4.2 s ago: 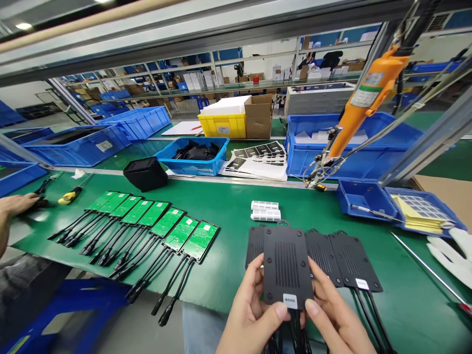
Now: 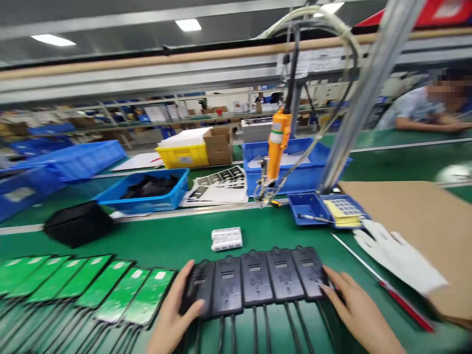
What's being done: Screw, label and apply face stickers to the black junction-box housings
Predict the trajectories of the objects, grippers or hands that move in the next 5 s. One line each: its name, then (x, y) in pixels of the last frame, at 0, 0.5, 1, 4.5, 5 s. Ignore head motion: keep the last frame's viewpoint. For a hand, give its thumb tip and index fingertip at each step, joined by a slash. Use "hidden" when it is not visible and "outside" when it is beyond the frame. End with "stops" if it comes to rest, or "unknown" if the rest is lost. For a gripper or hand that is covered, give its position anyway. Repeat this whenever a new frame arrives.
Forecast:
black junction-box housing: (311, 272) (320, 264) stops
white work glove: (402, 258) (391, 243) hidden hidden hidden
left hand: (203, 297)/(194, 263) (193, 293)/(187, 274) (183, 294)/(187, 277) (185, 237)/(188, 223) (225, 197)/(224, 196)
right hand: (328, 282)/(324, 267) (396, 251)/(393, 250) unknown

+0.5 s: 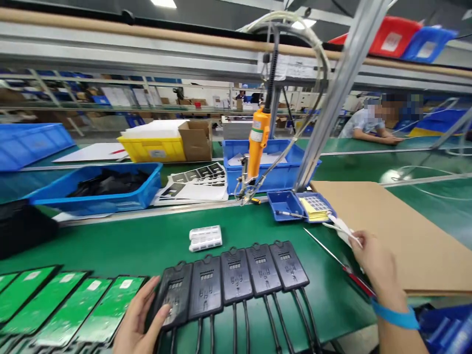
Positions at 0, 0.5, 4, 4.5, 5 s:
white work glove: (345, 232) hidden hidden hidden (336, 253)
white backing sheet: (202, 193) (202, 193) (202, 193) (203, 194) (261, 279)
left hand: (164, 300)/(156, 281) (150, 304)/(156, 284) (154, 240)/(158, 224) (202, 195)/(201, 194) (223, 328)/outside

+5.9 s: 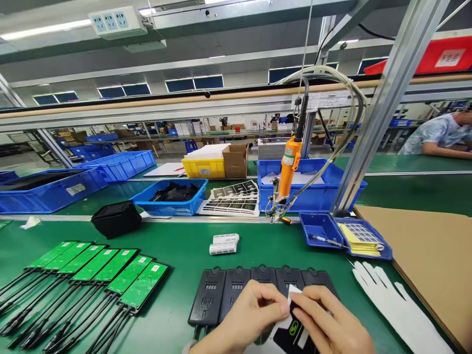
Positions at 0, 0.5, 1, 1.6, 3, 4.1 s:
white backing sheet: (280, 336) (225, 175) hidden hidden hidden hidden
black and green face sticker: (294, 332) hidden hidden (328, 291) (325, 293) (326, 297)
left hand: (298, 308)/(290, 322) (197, 171)/(194, 175) (272, 183)/(274, 180) outside/(315, 321) outside/(322, 323) outside/(322, 323)

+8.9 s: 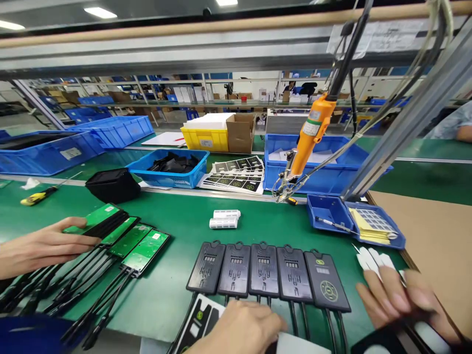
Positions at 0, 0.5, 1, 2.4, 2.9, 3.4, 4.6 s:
sheet of black face stickers: (236, 332) (265, 343) stops
black and green face sticker: (391, 336) (296, 272) stops
left hand: (275, 332)/(279, 332) (279, 329)/(277, 292) (284, 318)/(278, 293) (282, 332)/(285, 296) (282, 331)/(284, 296) (283, 313)/(281, 296) (283, 324)/(285, 297)
right hand: (418, 307)/(410, 316) (303, 246)/(306, 251) (301, 246)/(305, 252) stops

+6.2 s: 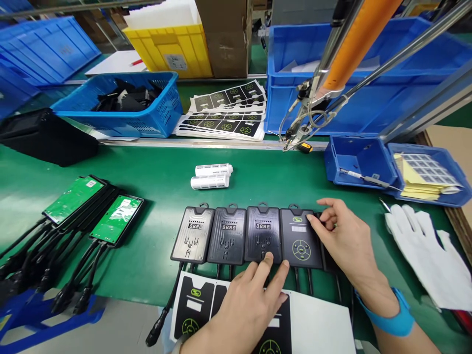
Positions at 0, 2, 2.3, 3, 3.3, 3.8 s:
sheet of black face stickers: (263, 320) hidden (251, 338) (267, 307) stops
left hand: (282, 286)/(285, 261) outside/(304, 345) (274, 328)/(275, 293) (264, 311)/(250, 262) (265, 308)/(250, 263) (260, 302)/(250, 262)
right hand: (313, 214)/(316, 205) (273, 202)/(280, 206) (272, 210)/(278, 213) (270, 209)/(276, 213) (270, 212)/(275, 212) (271, 213)/(276, 214)

